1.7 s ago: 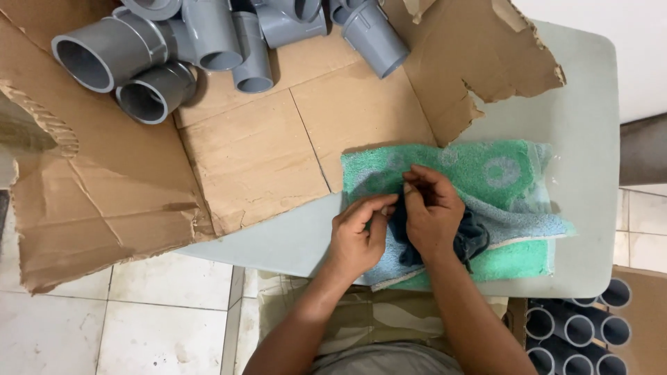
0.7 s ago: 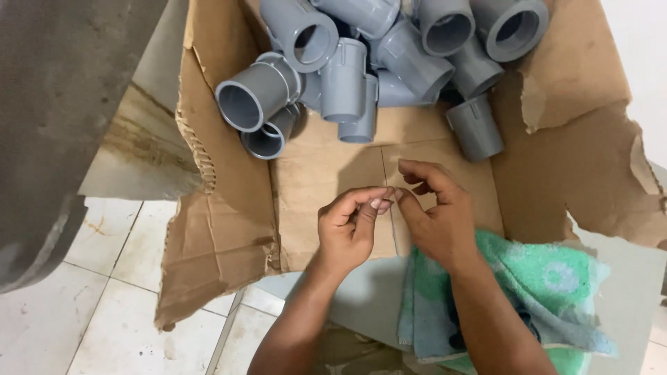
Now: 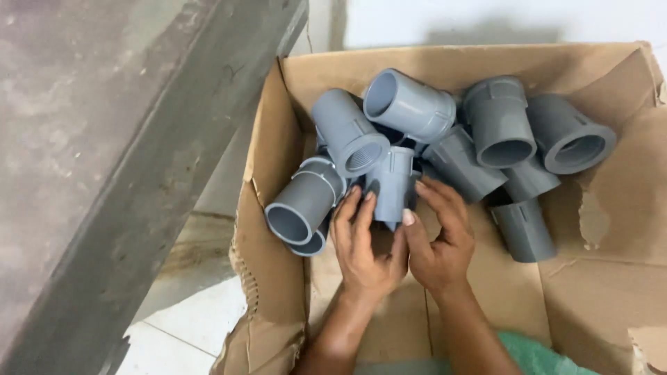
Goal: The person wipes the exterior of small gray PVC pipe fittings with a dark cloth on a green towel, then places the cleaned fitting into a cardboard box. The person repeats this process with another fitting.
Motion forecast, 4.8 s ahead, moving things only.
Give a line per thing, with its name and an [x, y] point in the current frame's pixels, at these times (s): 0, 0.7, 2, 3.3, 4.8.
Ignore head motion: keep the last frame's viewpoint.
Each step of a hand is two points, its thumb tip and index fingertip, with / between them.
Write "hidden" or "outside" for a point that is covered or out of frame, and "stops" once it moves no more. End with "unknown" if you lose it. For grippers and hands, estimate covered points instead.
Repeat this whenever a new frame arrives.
gray PVC pipe fitting: [389, 184] [405, 203] [479, 344] outside outside
left hand: [402, 222]/[372, 195] [412, 236]/[394, 218] outside outside outside
right hand: [411, 209]/[419, 185] [419, 226]/[429, 194] outside outside outside

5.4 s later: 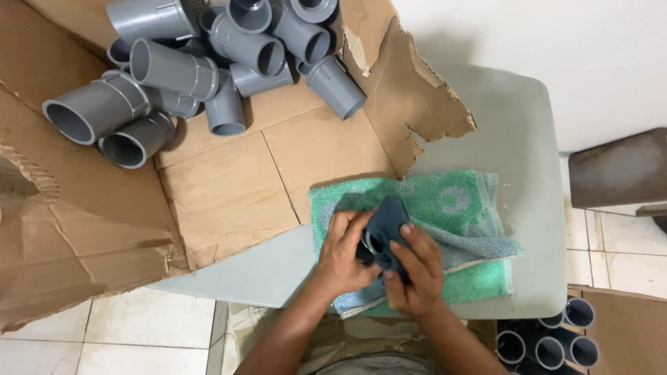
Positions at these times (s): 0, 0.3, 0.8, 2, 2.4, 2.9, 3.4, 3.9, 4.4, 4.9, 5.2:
gray PVC pipe fitting: [373, 242] [383, 234] [372, 239] [386, 235] [381, 231] [385, 228] [377, 225] [383, 228] [382, 226] stops
dark blue cloth: [391, 231] [405, 223] [392, 227] [428, 218] [403, 210] [407, 225] [407, 213] [403, 216] [403, 218] [398, 214] [398, 211]
left hand: [384, 256]/[373, 209] [397, 259]/[370, 202] [386, 258]/[372, 216] [393, 258]/[384, 249] [384, 259]/[385, 250] [376, 255]/[392, 255] [382, 264]/[393, 258] [380, 248]/[381, 241] [374, 250]/[383, 243] [381, 252]/[380, 235] [379, 252]/[382, 237]
right hand: [395, 267]/[396, 244] [420, 243]/[415, 218] [408, 255]/[403, 236] [444, 223]/[443, 209] [413, 249]/[402, 226] [416, 257]/[399, 237] [407, 264]/[395, 240] [401, 258]/[392, 235] [402, 255]/[391, 235] [399, 261]/[392, 240] [405, 255]/[390, 243]

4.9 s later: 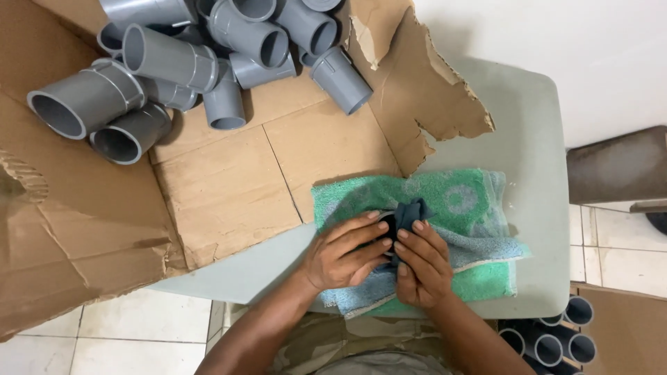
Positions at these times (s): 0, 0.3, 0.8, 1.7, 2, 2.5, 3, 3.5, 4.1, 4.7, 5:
dark blue cloth: [407, 221] [407, 220] [408, 219] [407, 240] [405, 241] [394, 253] [407, 235] [408, 235] [398, 247] [403, 238] [404, 241]
left hand: [387, 258]/[387, 242] [386, 258]/[389, 244] [382, 260]/[377, 251] [386, 254]/[385, 252] [383, 258]/[383, 254] [381, 258]/[383, 256] [386, 261]/[387, 257] [392, 257]/[387, 249] [398, 261]/[390, 258] [389, 262]/[385, 255] [382, 256]/[384, 256]
right hand: [406, 267]/[398, 246] [412, 262]/[396, 249] [404, 262]/[401, 243] [397, 259]/[397, 227] [396, 257]/[390, 236] [390, 257]/[381, 235] [413, 258]/[407, 247] [413, 266]/[397, 250] [400, 264]/[390, 243] [410, 268]/[389, 247] [411, 265]/[391, 243]

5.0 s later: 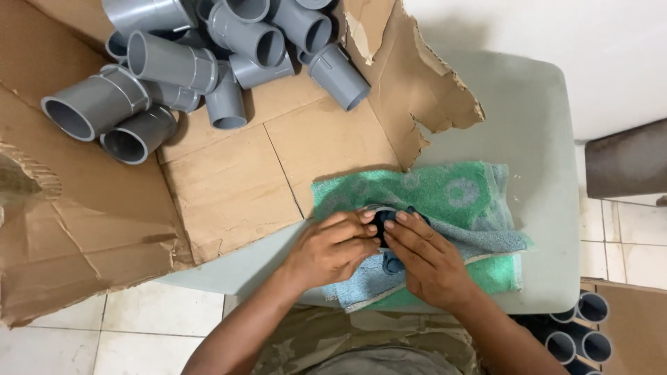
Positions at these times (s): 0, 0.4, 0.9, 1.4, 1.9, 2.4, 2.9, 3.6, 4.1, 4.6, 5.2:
dark blue cloth: [398, 233] [402, 235] [400, 235] [394, 243] [393, 243] [398, 244] [396, 242] [397, 241] [399, 242] [405, 238] [396, 247]
left hand: [376, 248]/[377, 248] [373, 251]/[376, 250] [379, 250]/[388, 256] [380, 251]/[383, 253] [378, 251]/[379, 254] [373, 244]/[375, 246] [373, 246]/[375, 251] [377, 245]/[375, 243] [379, 250]/[378, 250] [388, 261]/[386, 258] [380, 260]/[377, 253]
right hand: [405, 257]/[385, 235] [408, 255]/[384, 237] [407, 256]/[385, 237] [405, 255]/[382, 236] [403, 252]/[380, 237] [403, 250]/[379, 237] [402, 249]/[378, 239] [403, 242]/[380, 236] [405, 249]/[379, 240] [411, 256]/[385, 241] [401, 259]/[378, 242]

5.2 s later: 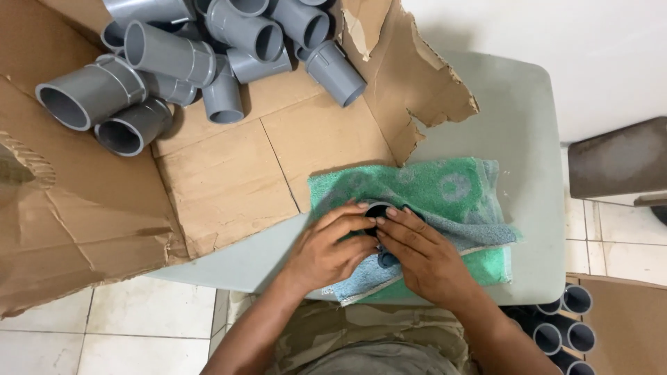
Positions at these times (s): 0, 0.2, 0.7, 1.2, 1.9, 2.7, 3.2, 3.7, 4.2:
gray PVC pipe fitting: [377, 220] [378, 217] [376, 222] [374, 229] [387, 224] [386, 228] [394, 224] [396, 229] [394, 230]
dark blue cloth: [393, 237] [393, 237] [388, 233] [403, 232] [402, 242] [401, 238] [405, 249] [392, 247] [384, 239]
left hand: [377, 250]/[375, 243] [378, 242]/[380, 238] [374, 241]/[373, 244] [375, 251]/[362, 239] [384, 251]/[375, 221] [379, 248]/[383, 226] [382, 252]/[373, 217] [363, 254]/[361, 217] [368, 261]/[366, 219]
right hand: [397, 249]/[375, 233] [400, 248]/[379, 231] [390, 250]/[385, 225] [393, 253]/[385, 228] [410, 243]/[401, 215] [403, 226]/[398, 202] [412, 267]/[401, 244] [390, 265]/[366, 251] [378, 253]/[365, 227]

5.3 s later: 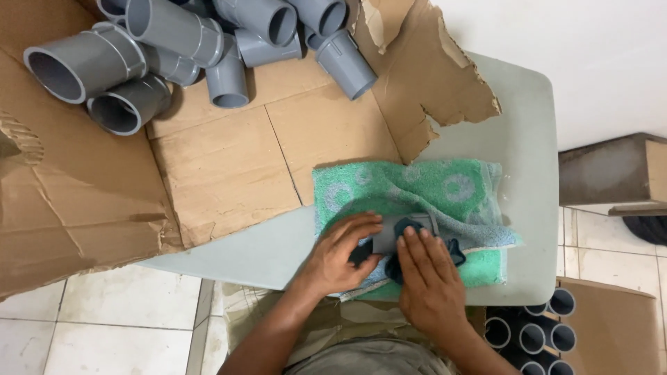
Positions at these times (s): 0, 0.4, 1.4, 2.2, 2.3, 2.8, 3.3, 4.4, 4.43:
dark blue cloth: [417, 248] [417, 234] [410, 239] [402, 246] [411, 242] [411, 240] [407, 246] [400, 241] [399, 242]
left hand: [380, 254]/[381, 229] [382, 256]/[378, 222] [385, 255]/[382, 240] [384, 256]/[380, 233] [386, 257]/[380, 236] [385, 259]/[379, 239] [386, 257]/[379, 238] [381, 256]/[381, 250] [381, 256]/[378, 252]
right hand: [416, 273]/[398, 242] [403, 259]/[399, 225] [411, 249]/[414, 220] [408, 263]/[391, 243] [426, 254]/[410, 229] [425, 249]/[410, 223] [421, 264]/[401, 236] [401, 265]/[383, 239] [402, 267]/[384, 243]

